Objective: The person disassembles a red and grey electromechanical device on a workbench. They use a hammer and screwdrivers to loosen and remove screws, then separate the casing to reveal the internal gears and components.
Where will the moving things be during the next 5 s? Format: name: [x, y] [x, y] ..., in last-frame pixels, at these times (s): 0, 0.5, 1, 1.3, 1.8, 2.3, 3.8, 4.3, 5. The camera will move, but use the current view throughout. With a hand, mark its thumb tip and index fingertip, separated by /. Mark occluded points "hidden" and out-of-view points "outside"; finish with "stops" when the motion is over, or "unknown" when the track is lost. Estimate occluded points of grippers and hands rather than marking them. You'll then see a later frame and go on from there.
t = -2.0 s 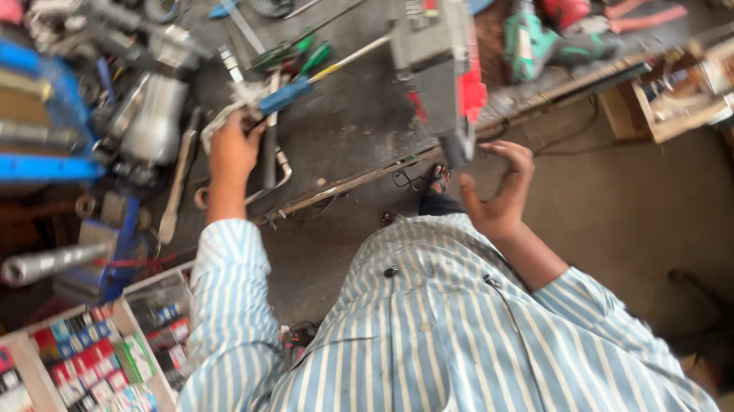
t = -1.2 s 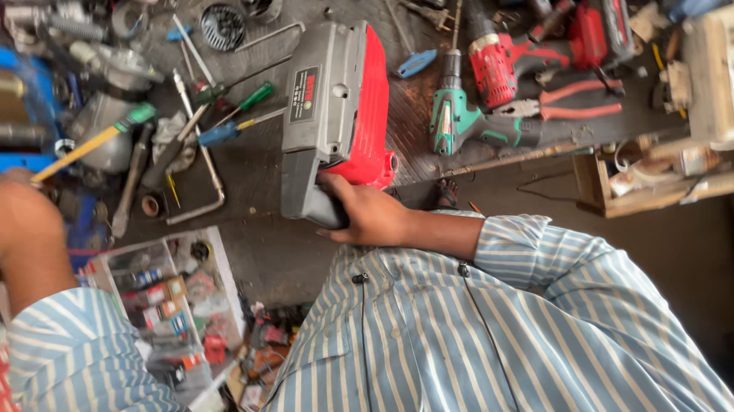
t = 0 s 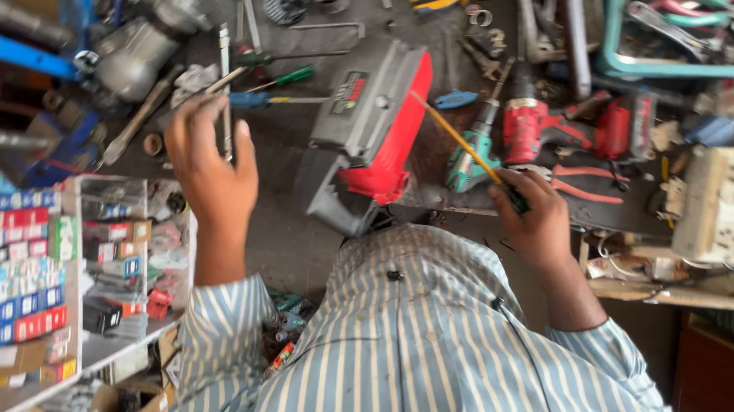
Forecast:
green-handled screwdriver with yellow shaft: [473, 154] [469, 148] [498, 124] [474, 150] [505, 134] [434, 181] [286, 244] [278, 237] [280, 240]
red-tipped mallet with black grip: [212, 89] [204, 88] [215, 88] [224, 93] [136, 62] [322, 262] [253, 345] [254, 324] [258, 311]
left hand: [246, 135]/[230, 117] [199, 128]/[173, 100] [198, 114]/[172, 82] [207, 115]/[187, 98] [185, 120]/[166, 123] [345, 281]/[350, 255] [290, 340]/[272, 315] [271, 346]/[275, 316] [277, 333]/[284, 308]
right hand: [490, 189]/[498, 172] [490, 188]/[504, 170] [527, 148]/[533, 144] [504, 191]/[518, 178] [505, 207]/[510, 182] [406, 256]/[391, 225] [273, 299]/[262, 277] [255, 282]/[247, 262] [261, 291]/[246, 266]

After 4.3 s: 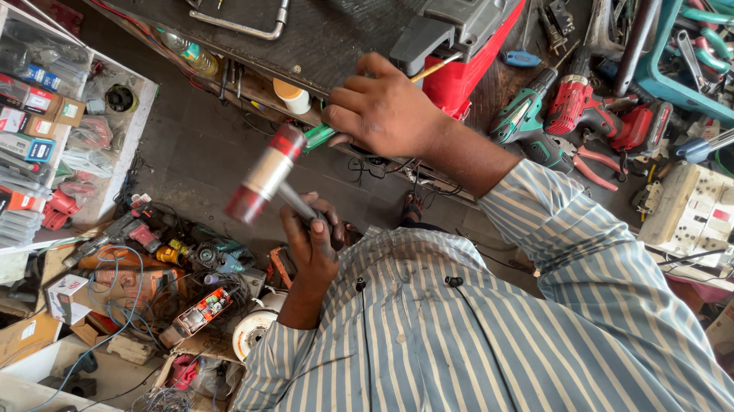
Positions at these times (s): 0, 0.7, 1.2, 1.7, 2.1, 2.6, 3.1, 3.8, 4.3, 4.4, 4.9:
green-handled screwdriver with yellow shaft: [384, 97] [385, 101] [386, 99] [387, 96] [389, 105] [441, 102] [403, 121] [435, 93] [474, 131] [459, 134] [407, 128]
red-tipped mallet with black grip: [292, 199] [295, 189] [287, 191] [292, 203] [259, 236] [258, 207] [280, 195] [283, 201] [290, 186] [290, 181] [296, 185]
left hand: [315, 221]/[316, 197] [320, 213]/[323, 195] [308, 217]/[311, 201] [295, 230]/[303, 215] [293, 244]/[301, 233] [299, 226]/[299, 215] [311, 215]/[311, 204] [317, 218]/[317, 205] [319, 206]/[321, 193] stops
right hand: [334, 140]/[337, 115] [339, 152]/[334, 119] [345, 150]/[346, 116] [350, 143]/[349, 116] [357, 152]/[362, 124] [412, 165]/[404, 132] [372, 183]/[371, 160] [407, 167]/[395, 141] [455, 204]/[439, 181] [439, 217]/[421, 196] [375, 187]/[360, 165]

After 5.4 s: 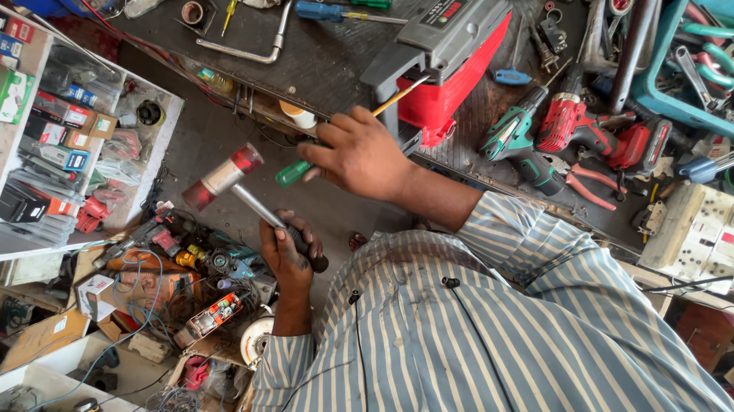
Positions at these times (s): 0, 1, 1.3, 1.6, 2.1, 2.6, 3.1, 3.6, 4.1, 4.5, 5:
green-handled screwdriver with yellow shaft: [353, 129] [352, 130] [353, 132] [353, 129] [354, 126] [354, 119] [357, 116] [371, 117] [371, 117] [376, 117] [380, 115]
red-tipped mallet with black grip: [257, 207] [255, 215] [257, 213] [209, 252] [239, 235] [259, 206] [214, 238] [242, 203] [269, 236] [246, 249] [245, 263]
left hand: [278, 232]/[289, 218] [269, 237]/[282, 224] [273, 239]/[284, 224] [248, 262]/[262, 243] [262, 253]/[276, 240] [263, 231]/[280, 229] [240, 244]/[261, 232] [272, 231]/[289, 223] [291, 242]/[306, 235] [283, 258]/[303, 246] [290, 251]/[313, 241]
right hand: [315, 176]/[303, 151] [312, 177]/[302, 149] [311, 178]/[301, 148] [308, 174]/[304, 145] [309, 172]/[307, 138] [307, 159]/[307, 130] [322, 149]/[322, 125] [335, 142]/[331, 130] [343, 143]/[338, 130] [349, 141]/[348, 132] [354, 138]/[355, 129]

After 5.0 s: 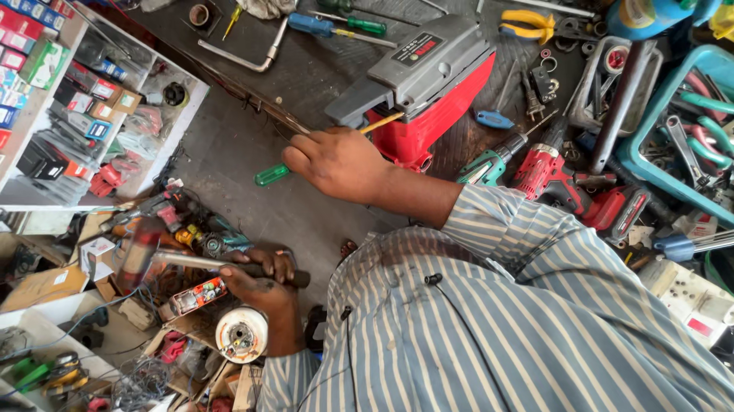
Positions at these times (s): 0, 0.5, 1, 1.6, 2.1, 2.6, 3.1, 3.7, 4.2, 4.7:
red and grey power tool: [422, 86] [422, 86] [422, 86] [422, 86] [431, 127] [446, 136] [433, 145] [438, 147] stops
green-handled screwdriver with yellow shaft: [330, 148] [338, 150] [344, 159] [420, 203] [459, 248] [468, 267] [435, 266] [428, 265] [426, 258] [447, 266]
red-tipped mallet with black grip: [197, 262] [220, 251] [237, 227] [329, 75] [324, 79] [320, 83] stops
left hand: [234, 261]/[261, 253] [261, 255]/[285, 255] [253, 218]/[270, 214] [321, 87]/[315, 57] [411, 83]/[477, 104] [423, 90]/[498, 128] [411, 91]/[481, 127] [407, 91]/[479, 134] [408, 96]/[484, 131] [406, 95]/[485, 130]
right hand: [301, 166]/[303, 158] [305, 172]/[305, 160] [318, 185]/[315, 173] [351, 218]/[369, 207] [429, 252]/[424, 240] [481, 290]/[464, 259] [435, 270]/[424, 250] [430, 265]/[424, 248] [425, 251]/[417, 238] [454, 255]/[443, 239]

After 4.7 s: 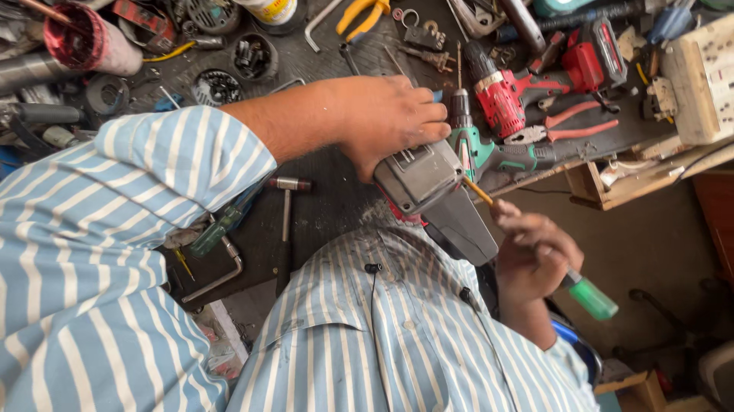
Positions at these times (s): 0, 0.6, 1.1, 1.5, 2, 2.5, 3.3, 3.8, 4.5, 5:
red and grey power tool: [422, 177] [426, 175] [411, 182] [386, 163] [386, 163] [386, 163] [386, 163] [386, 163] [386, 163] [378, 159]
green-handled screwdriver with yellow shaft: [534, 243] [509, 223] [468, 117] [433, 28] stops
blue-handled flat screwdriver: [250, 197] [250, 197] [250, 197] [250, 197] [229, 171] [407, 144] [482, 60] [456, 51] [430, 70] [429, 67]
long screwdriver with dark green handle: [227, 223] [227, 223] [227, 223] [227, 223] [227, 223] [227, 223] [260, 179] [264, 177] [271, 188] [266, 185]
left hand: [358, 178]/[443, 132] [362, 188]/[438, 133] [350, 190]/[426, 128] [222, 181]/[221, 169] [235, 210]/[217, 209] [265, 240]/[203, 184] [239, 206]/[232, 194] [245, 196]/[239, 185] [246, 206]/[241, 204] [254, 207]/[247, 211]
right hand: [545, 250]/[516, 241] [531, 227]/[505, 219] unknown

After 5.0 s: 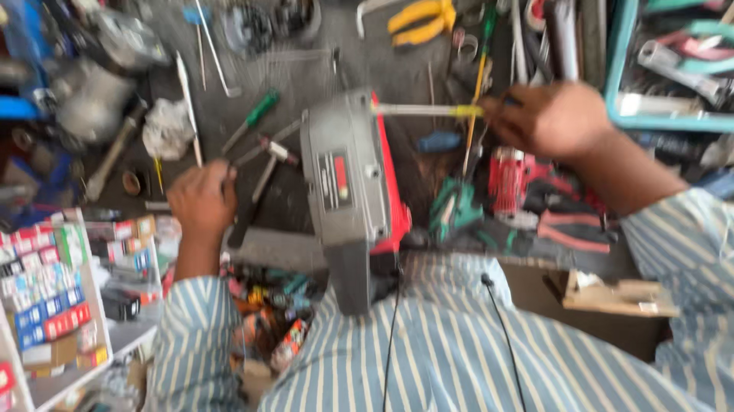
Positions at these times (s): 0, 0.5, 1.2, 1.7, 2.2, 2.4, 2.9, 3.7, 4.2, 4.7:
red and grey power tool: [353, 189] [355, 188] [350, 189] [355, 191] [355, 190] [358, 189] [358, 189] [348, 196] [361, 198] [368, 195]
blue-handled flat screwdriver: [459, 111] [465, 126] [480, 131] [446, 184] [427, 189] [470, 149] [449, 74] stops
long screwdriver with dark green handle: [241, 160] [250, 170] [243, 179] [261, 175] [269, 175] [262, 174] [240, 204] [139, 229] [124, 244] [112, 250]
left hand: [230, 167]/[221, 168] [242, 176]/[232, 187] [255, 183]/[238, 196] [253, 189]/[240, 196] [259, 182]/[243, 196] [271, 181]/[255, 192] [275, 183]/[271, 180] [221, 238]/[222, 207] [202, 252]/[207, 223] [199, 245]/[205, 216]
right hand: [478, 119]/[472, 102] [489, 150]/[483, 128] [495, 163]/[491, 142] [493, 239]/[475, 193] [455, 240]/[453, 198] [480, 215]/[483, 169] [365, 166]/[392, 95] [342, 206]/[327, 103] [338, 203]/[366, 106] [349, 195]/[371, 99]

